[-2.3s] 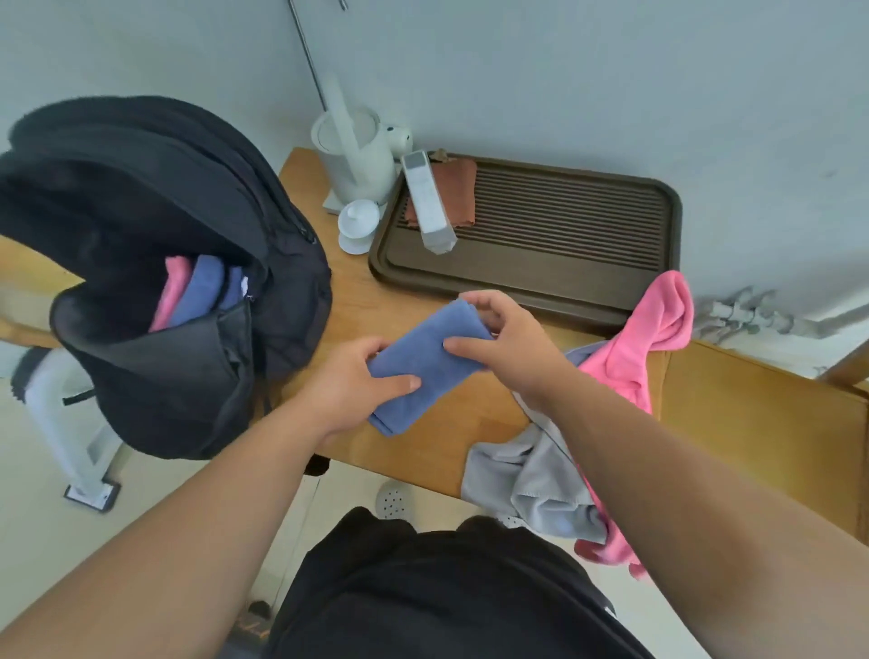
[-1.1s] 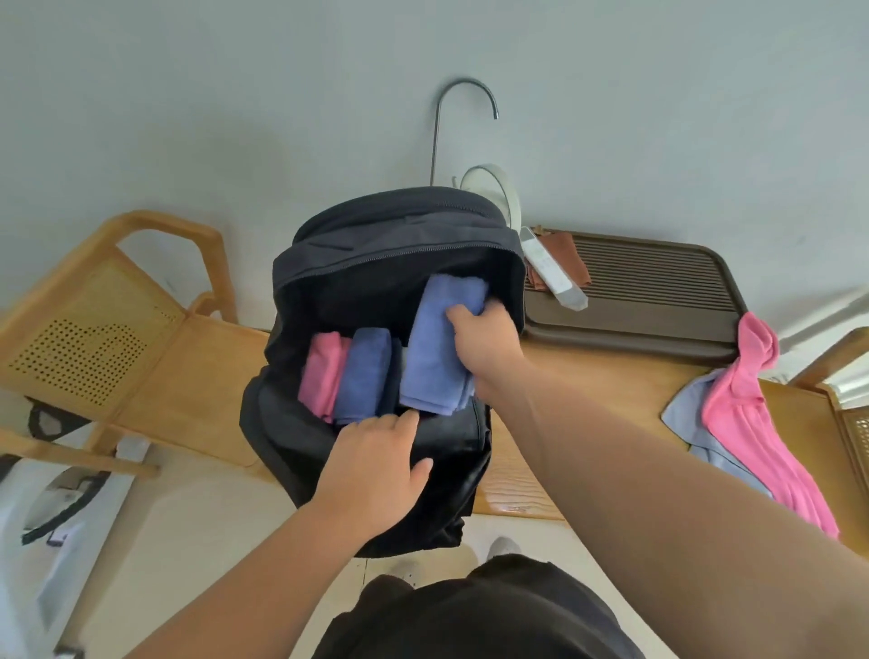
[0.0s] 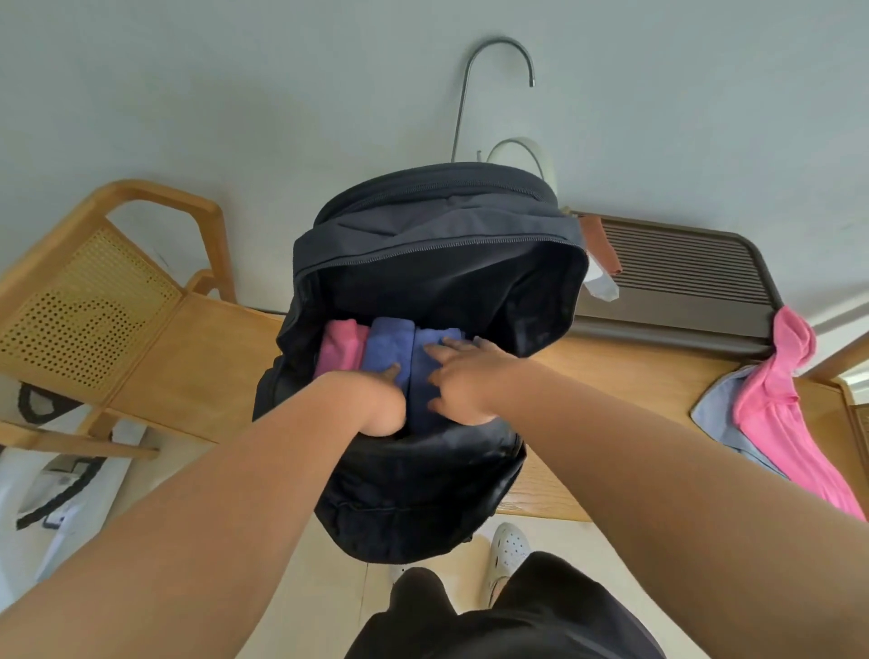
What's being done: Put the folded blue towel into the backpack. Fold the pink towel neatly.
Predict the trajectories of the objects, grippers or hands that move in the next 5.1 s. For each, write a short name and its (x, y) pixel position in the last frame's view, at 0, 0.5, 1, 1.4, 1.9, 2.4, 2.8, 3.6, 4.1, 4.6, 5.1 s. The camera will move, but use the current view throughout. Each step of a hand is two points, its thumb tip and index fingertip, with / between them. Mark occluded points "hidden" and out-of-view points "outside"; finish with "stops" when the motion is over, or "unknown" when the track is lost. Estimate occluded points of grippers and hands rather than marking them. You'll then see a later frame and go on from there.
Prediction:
folded blue towel: (432, 374) (435, 364) (457, 357) stops
pink towel: (785, 419) (785, 419) (785, 419) (785, 419) (783, 422) (847, 426) outside outside (834, 427) (752, 450) (740, 497)
left hand: (389, 409)/(397, 371) (397, 396)/(394, 377) (626, 377)/(614, 392) (737, 414)/(720, 395) (781, 455)/(771, 430) (842, 425)/(837, 431) outside outside outside (828, 392)/(825, 413) (682, 389)/(665, 407)
right hand: (431, 397)/(432, 376) (419, 376)/(427, 358) (643, 390)/(633, 389) (773, 441)/(766, 422) (808, 492)/(794, 452) outside outside outside outside outside outside

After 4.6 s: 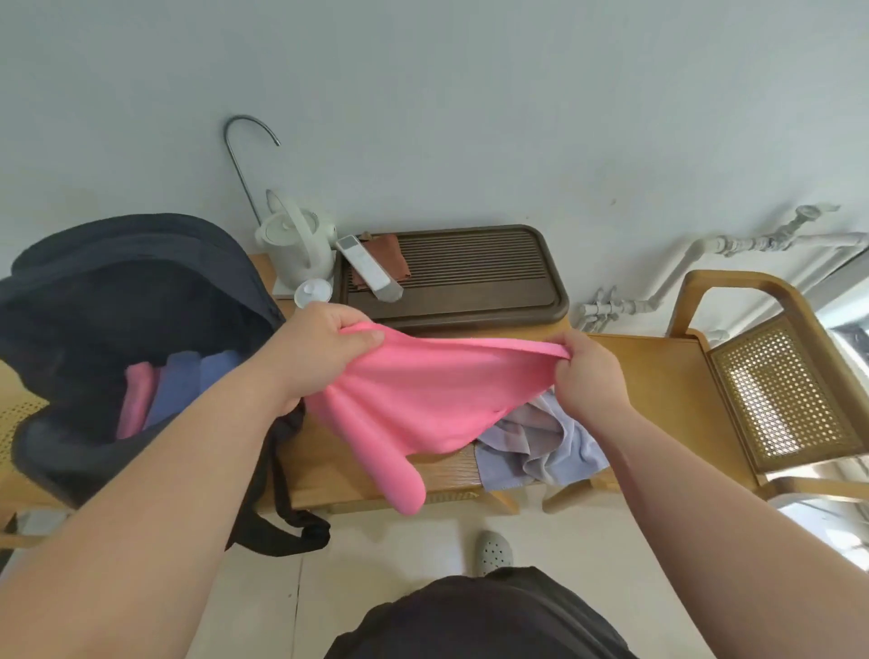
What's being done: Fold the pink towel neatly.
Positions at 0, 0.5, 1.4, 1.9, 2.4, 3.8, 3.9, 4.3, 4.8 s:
pink towel: (428, 394) (457, 438) (478, 395) (461, 400) (460, 402) (465, 393) (465, 394) (466, 390) (455, 383)
left hand: (382, 329)/(389, 346) (371, 357)/(367, 375) (406, 334)/(393, 334) (404, 426)/(373, 401) (361, 418)/(336, 422) (356, 415)/(345, 407) (359, 414)/(340, 395) (362, 396)/(367, 399) (364, 336)/(369, 351)
right hand: (570, 366)/(541, 349) (543, 360)/(555, 368) (532, 320)/(538, 329) (481, 408)/(482, 373) (482, 396)/(487, 360) (393, 435)/(400, 415) (396, 438)/(401, 416) (393, 414)/(405, 419) (391, 383)/(396, 383)

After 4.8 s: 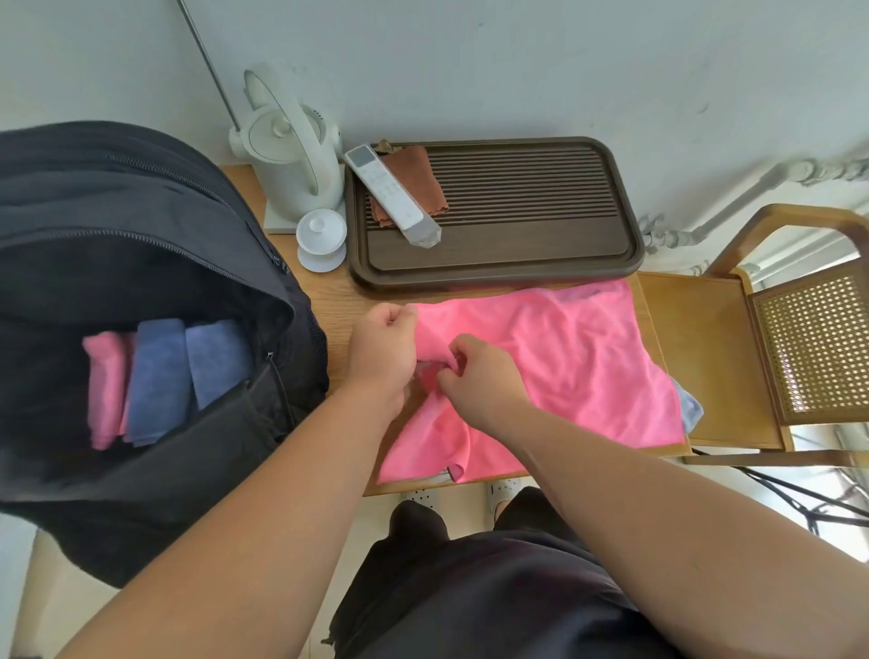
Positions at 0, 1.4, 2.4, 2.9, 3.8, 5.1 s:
pink towel: (532, 376) (579, 364) (562, 366) (545, 366) (460, 384) (486, 380)
light grey towel: (690, 408) (690, 408) (690, 408) (690, 408) (690, 408) (584, 402)
left hand: (410, 309)/(416, 329) (534, 298)/(534, 276) (487, 425)/(475, 436) (465, 453)/(460, 451) (498, 424)/(475, 395) (522, 373)/(526, 395)
right hand: (446, 371)/(457, 376) (591, 395)/(584, 388) (488, 361)/(468, 336) (455, 335)/(440, 319) (558, 388)/(567, 357) (596, 391)/(581, 384)

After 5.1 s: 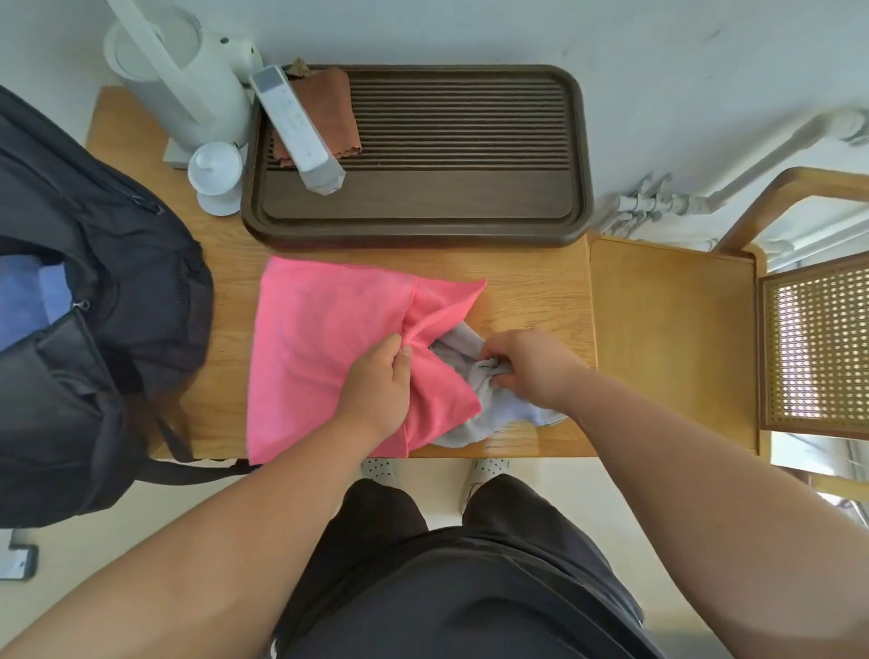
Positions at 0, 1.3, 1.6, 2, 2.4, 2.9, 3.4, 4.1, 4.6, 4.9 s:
pink towel: (356, 353) (376, 349) (374, 348) (366, 350) (384, 356) (353, 364) (333, 364) (331, 361) (322, 366) (344, 358)
light grey towel: (486, 387) (574, 320) (539, 215) (528, 219) stops
left hand: (403, 350)/(400, 375) (414, 354)/(361, 305) (408, 372)/(370, 312) (402, 402)/(372, 344) (393, 420)/(365, 350) (341, 446)/(322, 365) (387, 431)/(355, 423) (354, 450)/(341, 453) (321, 456)/(299, 449) (401, 444)/(382, 438)
right hand: (496, 377)/(483, 367) (646, 280)/(629, 281) (566, 189)/(613, 142) (451, 355)/(441, 330) (495, 397)/(494, 394) (419, 386)/(421, 314) (367, 336)/(371, 308) (359, 348)/(365, 302) (356, 307)/(354, 288) (421, 286)/(415, 261)

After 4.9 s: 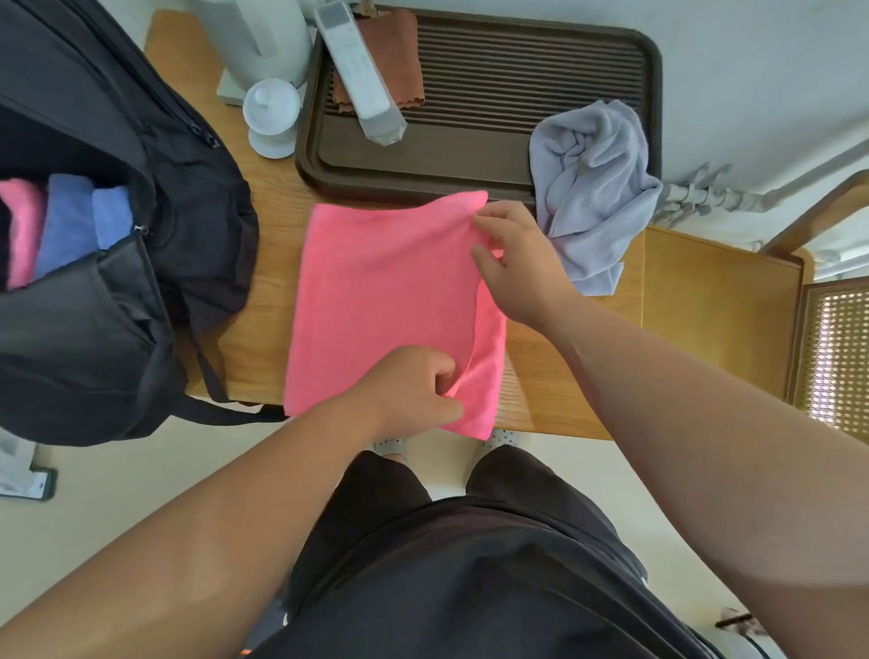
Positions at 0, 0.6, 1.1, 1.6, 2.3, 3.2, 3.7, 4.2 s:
pink towel: (394, 312) (404, 318) (436, 328) (438, 328) (427, 342) (424, 311) (432, 333) (426, 333)
left hand: (442, 405)/(427, 396) (466, 413)/(461, 407) (515, 437)/(522, 431) (447, 371)/(426, 298) (374, 268)/(397, 223) (324, 274)/(330, 271) (318, 390)/(328, 388) (374, 356)/(366, 330)
right hand: (479, 247)/(473, 221) (493, 291)/(489, 260) (528, 301)/(524, 285) (507, 328)/(485, 285) (495, 280)/(496, 275) (519, 281)/(509, 275) (526, 384)/(508, 360) (425, 349)/(439, 310)

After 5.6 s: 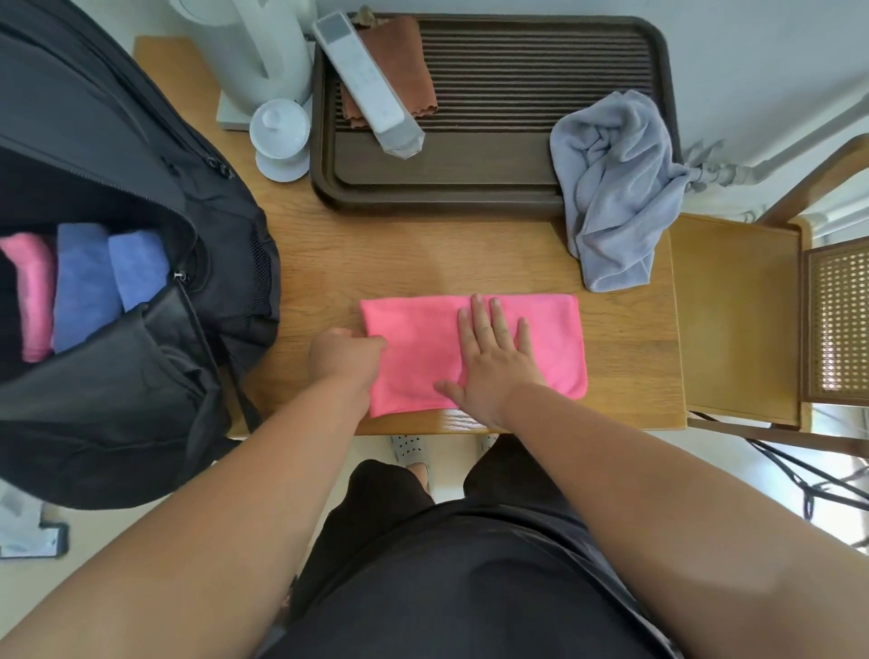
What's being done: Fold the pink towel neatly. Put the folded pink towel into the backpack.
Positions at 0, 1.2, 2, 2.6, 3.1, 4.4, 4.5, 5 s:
pink towel: (471, 352) (536, 345) (619, 321) (584, 264) (210, 298) outside outside outside
left hand: (379, 347)/(373, 342) (514, 330)/(489, 302) (602, 306)/(616, 278) (513, 259)/(524, 196) (42, 224)/(174, 222) outside outside outside
right hand: (437, 376)/(466, 308) (577, 373)/(558, 328) (635, 311)/(604, 260) (632, 254)/(614, 185) (315, 277)/(284, 280) (13, 254)/outside outside outside

